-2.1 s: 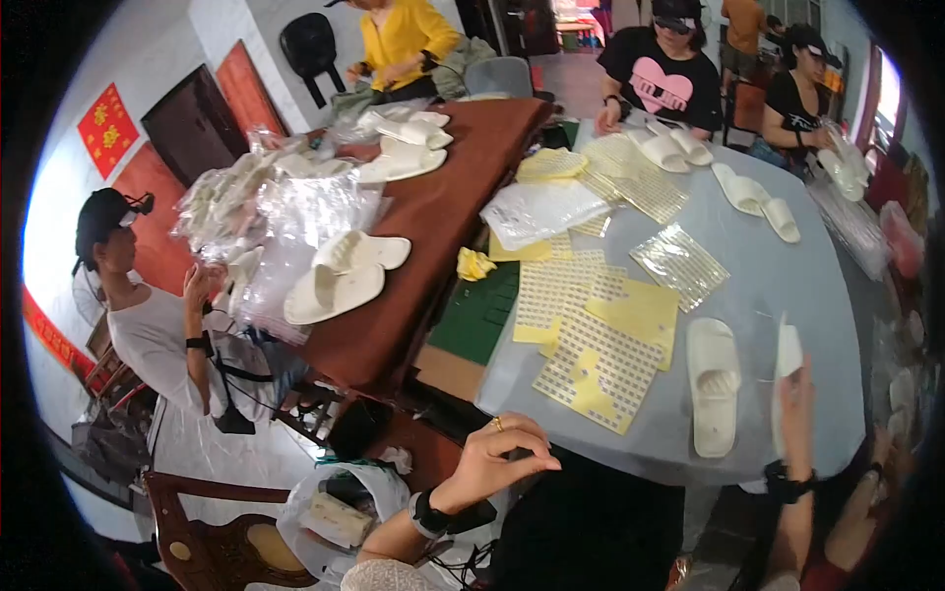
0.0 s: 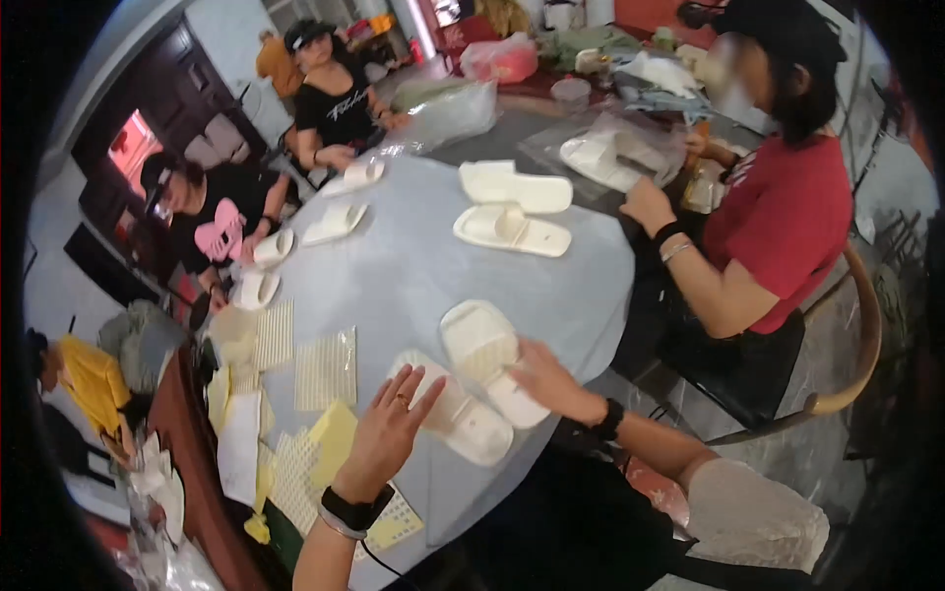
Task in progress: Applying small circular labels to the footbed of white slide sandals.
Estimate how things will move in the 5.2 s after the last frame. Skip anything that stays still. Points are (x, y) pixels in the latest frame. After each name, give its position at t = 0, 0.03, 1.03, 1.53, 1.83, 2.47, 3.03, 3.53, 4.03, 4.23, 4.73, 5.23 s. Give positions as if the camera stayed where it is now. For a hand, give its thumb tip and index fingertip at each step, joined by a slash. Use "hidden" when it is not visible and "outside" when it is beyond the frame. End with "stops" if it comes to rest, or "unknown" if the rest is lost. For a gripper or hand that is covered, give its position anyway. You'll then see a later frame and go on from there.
white slide sandal: (493, 359) (495, 356) (460, 390) stops
left hand: (414, 417)/(436, 385) (416, 429)/(433, 397) (491, 492)/(484, 469) (494, 490)/(485, 470) (493, 490)/(486, 470) (494, 491)/(486, 471) (491, 493)/(486, 470) (494, 489)/(485, 467) stops
right hand: (505, 377)/(507, 343) (511, 373)/(512, 339) (504, 419)/(502, 412) (502, 424)/(500, 417) (503, 423)/(501, 415) (504, 420)/(502, 412) (505, 417)/(501, 415) (506, 427)/(498, 420) (470, 450)/(469, 446) stops

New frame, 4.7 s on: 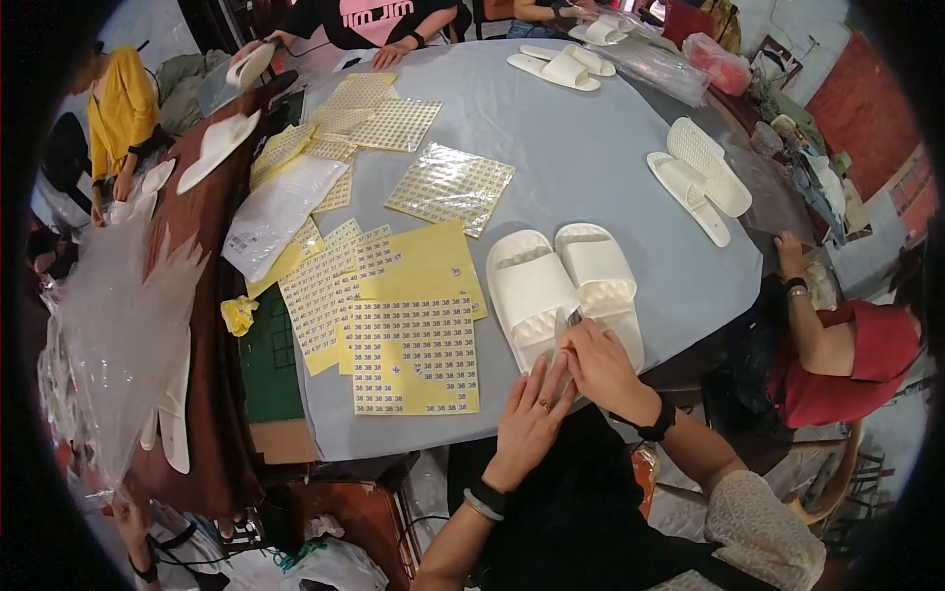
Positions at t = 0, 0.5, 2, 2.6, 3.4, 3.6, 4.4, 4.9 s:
stack of clear plastic bags: (121, 340) (121, 340) (506, 381) (556, 354) (509, 383) (502, 382) (759, 123) (760, 192)
left hand: (555, 408)/(576, 379) (558, 408)/(573, 375) (414, 463)/(428, 450) (405, 443)/(425, 433) (484, 563)/(500, 569) outside/(471, 589) (447, 394)/(434, 374) (469, 418)/(468, 403)
right hand: (565, 352)/(567, 347) (564, 356)/(569, 346) (625, 255)/(574, 274) (613, 348)/(588, 339) (538, 416)/(516, 422) (527, 408)/(503, 422) (775, 175)/(764, 176) (769, 208)/(743, 210)

